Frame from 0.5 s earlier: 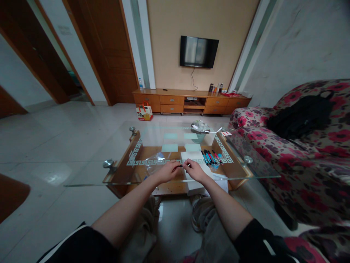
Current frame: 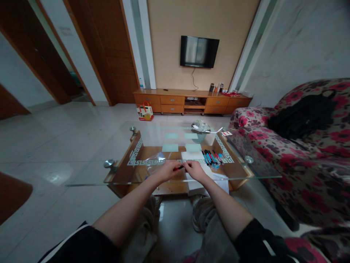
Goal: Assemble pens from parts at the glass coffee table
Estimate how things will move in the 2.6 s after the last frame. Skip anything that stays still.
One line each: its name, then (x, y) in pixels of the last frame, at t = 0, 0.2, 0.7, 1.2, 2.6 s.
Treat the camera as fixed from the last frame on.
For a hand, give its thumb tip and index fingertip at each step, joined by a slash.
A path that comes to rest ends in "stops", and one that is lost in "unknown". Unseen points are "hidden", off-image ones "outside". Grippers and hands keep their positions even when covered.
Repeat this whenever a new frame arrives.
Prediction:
red and black pen: (180, 167) (182, 165) (186, 165) (188, 166) (203, 154)
left hand: (180, 170)/(181, 170) (181, 169)/(184, 167) (183, 177)/(187, 168) (188, 181)/(186, 173) (155, 201)/(160, 191)
right hand: (184, 162)/(185, 171) (190, 157)/(190, 164) (190, 155)/(189, 160) (186, 159)/(185, 160) (203, 156)/(204, 156)

